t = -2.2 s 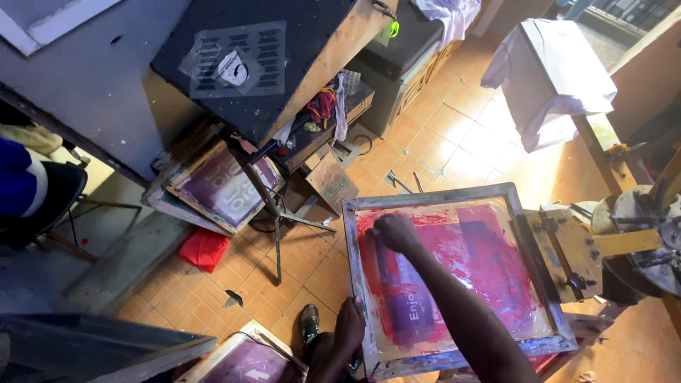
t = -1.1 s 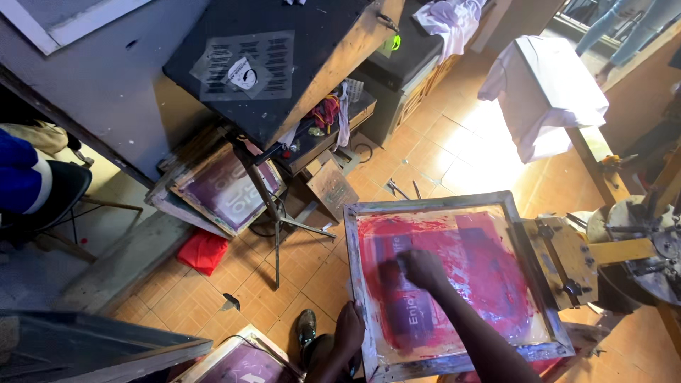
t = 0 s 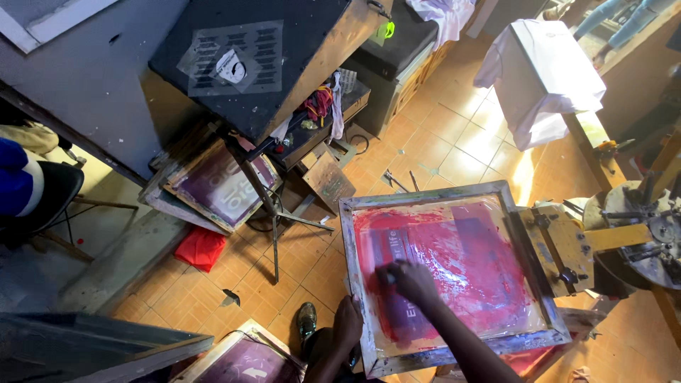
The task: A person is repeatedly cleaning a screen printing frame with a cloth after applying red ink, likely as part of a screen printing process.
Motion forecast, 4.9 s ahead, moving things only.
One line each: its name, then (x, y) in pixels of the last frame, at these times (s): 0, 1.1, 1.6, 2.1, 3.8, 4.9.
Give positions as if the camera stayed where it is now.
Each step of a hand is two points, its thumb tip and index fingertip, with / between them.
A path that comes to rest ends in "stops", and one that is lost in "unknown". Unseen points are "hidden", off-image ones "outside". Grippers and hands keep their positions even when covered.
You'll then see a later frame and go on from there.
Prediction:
screen printing frame with red ink: (451, 274) (458, 276) (460, 277) (449, 276) (524, 241) (526, 243)
small ink squeegee: (387, 273) (406, 283) (395, 268) (523, 264) (627, 238) (627, 238)
white T-shirt on a platen: hidden hidden hidden hidden (377, 226) (537, 79)
left hand: (357, 296)/(356, 302) (370, 325)/(372, 328) (370, 327)/(373, 330) (367, 323)/(370, 331) (354, 247)/(362, 264) (378, 321)/(379, 329)
right hand: (394, 271)/(382, 267) (411, 282)/(402, 277) (409, 280)/(395, 262) (535, 271)/(532, 259) (479, 379)/(472, 373) (475, 373)/(471, 362)

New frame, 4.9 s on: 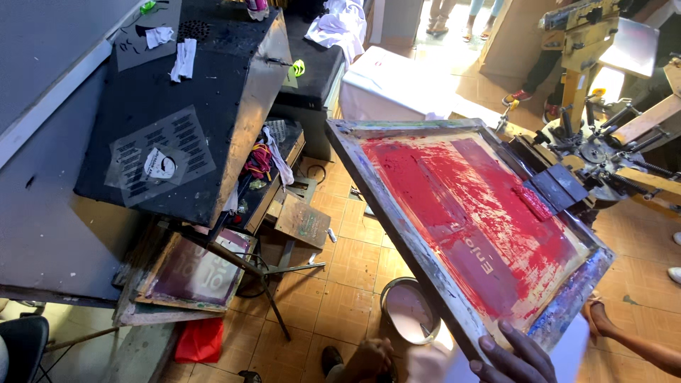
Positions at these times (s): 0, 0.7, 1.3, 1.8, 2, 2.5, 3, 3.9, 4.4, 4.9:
screen printing frame with red ink: (476, 229) (450, 256) (433, 262) (433, 269) stops
small ink squeegee: (551, 193) (551, 193) (551, 193) (480, 247) (457, 257) (347, 250) (361, 298) (340, 260) (363, 268) (333, 270)
white T-shirt on a platen: (553, 356) (373, 324) hidden hidden hidden hidden hidden hidden hidden hidden
left hand: (392, 340)/(397, 348) (345, 266)/(344, 269) (363, 326)/(367, 330) (365, 329)/(370, 331) (365, 327)/(369, 329) (366, 327)/(371, 332) (366, 326)/(373, 333) (366, 327)/(372, 334) (367, 330)/(374, 340) (368, 331)/(374, 340)
right hand: (482, 367)/(474, 359) outside outside (484, 228)/(497, 232) (460, 249)/(464, 245) (352, 244)/(351, 246) (403, 288)/(384, 298) (369, 249)/(353, 249) (388, 254)/(396, 254) (356, 267)/(358, 270)

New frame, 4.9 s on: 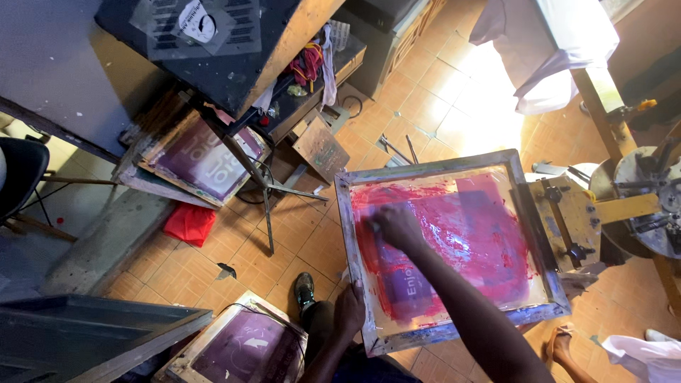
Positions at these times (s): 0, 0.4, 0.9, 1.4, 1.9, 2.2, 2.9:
screen printing frame with red ink: (447, 248) (446, 246) (445, 247) (456, 255) (460, 262) (462, 262) (458, 258)
small ink squeegee: (375, 222) (382, 218) (390, 270) (391, 198) (409, 281) (400, 211) (531, 243)
left hand: (359, 282)/(360, 291) (359, 280)/(360, 288) (358, 280)/(360, 288) (368, 307)/(369, 303) (371, 307)/(376, 316) (372, 311)/(375, 315) (370, 305)/(369, 317)
right hand: (372, 219)/(372, 222) (398, 219)/(384, 218) (398, 263)/(380, 262) (415, 202)/(395, 192) (413, 286)/(407, 271) (413, 216)/(399, 202) (532, 242)/(547, 234)

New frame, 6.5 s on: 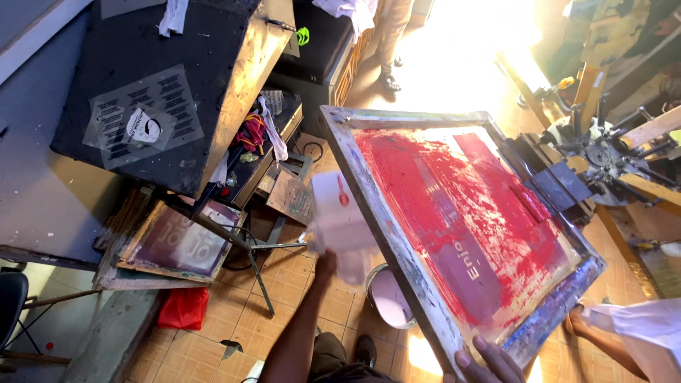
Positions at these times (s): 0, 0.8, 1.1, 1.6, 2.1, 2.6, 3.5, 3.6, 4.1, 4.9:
screen printing frame with red ink: hidden (456, 216) (456, 215) (458, 217) (449, 235) (425, 257) stops
small ink squeegee: (553, 191) (553, 191) (553, 191) (553, 191) (553, 191) (553, 191) (419, 272) (397, 259) (351, 294) (367, 296)
white T-shirt on a platen: (343, 221) (437, 68) stops
white T-shirt on a platen: (638, 335) (638, 335) (638, 335) (398, 313) (358, 293) hidden hidden hidden hidden hidden
left hand: (329, 246)/(339, 260) (319, 279)/(322, 293) (324, 284)/(333, 296) (363, 325)/(360, 337) (338, 258)/(334, 260) (348, 322)/(364, 330) (357, 326)/(361, 334) stops

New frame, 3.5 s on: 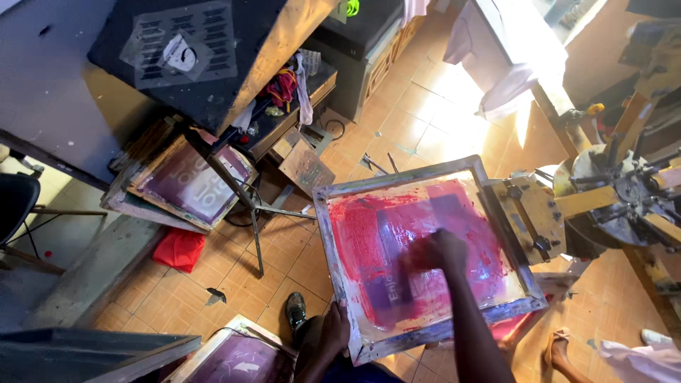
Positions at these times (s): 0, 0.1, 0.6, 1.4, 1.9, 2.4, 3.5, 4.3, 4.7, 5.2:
small ink squeegee: (419, 255) (400, 236) (346, 256) (358, 262) (336, 213) (345, 234) (325, 226) (336, 244) (344, 230) (353, 244)
right hand: (423, 237)/(436, 242) (402, 222)/(410, 227) (354, 252)/(353, 255) (386, 260)/(371, 256) (359, 214)/(354, 214) (381, 232)/(366, 233) (346, 232)/(348, 234) (371, 244)/(356, 241) (381, 224)/(367, 222) (361, 229)/(354, 221)

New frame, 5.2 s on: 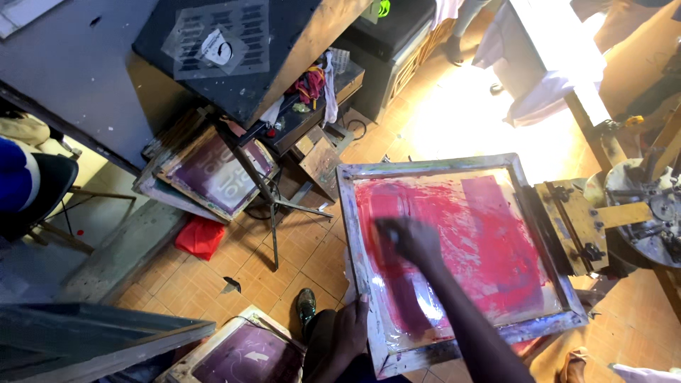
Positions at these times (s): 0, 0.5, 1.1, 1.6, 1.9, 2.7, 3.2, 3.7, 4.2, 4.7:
screen printing frame with red ink: (455, 261) (458, 264) (450, 264) (463, 266) (515, 235) (519, 243) (522, 249) (505, 250) (503, 245) (507, 232)
small ink squeegee: (385, 234) (393, 205) (510, 253) (625, 234) stops
white T-shirt on a platen: hidden hidden hidden hidden (404, 272) (400, 271) (405, 269) (395, 272) (389, 239) (399, 123)
left hand: (364, 296)/(371, 306) (366, 303)/(372, 302) (364, 309)/(366, 305) (362, 302)/(374, 325) (387, 307)/(383, 327) (375, 316)/(369, 329) (374, 315)/(368, 327) (368, 328)/(368, 323) (353, 257)/(353, 265) (358, 271)/(360, 266)
right hand: (382, 228)/(376, 220) (401, 211)/(386, 200) (516, 254)/(502, 239) (431, 303)/(416, 316) outside/(466, 371) outside outside outside/(471, 372) (454, 378)/(463, 364) (466, 379)/(475, 357)

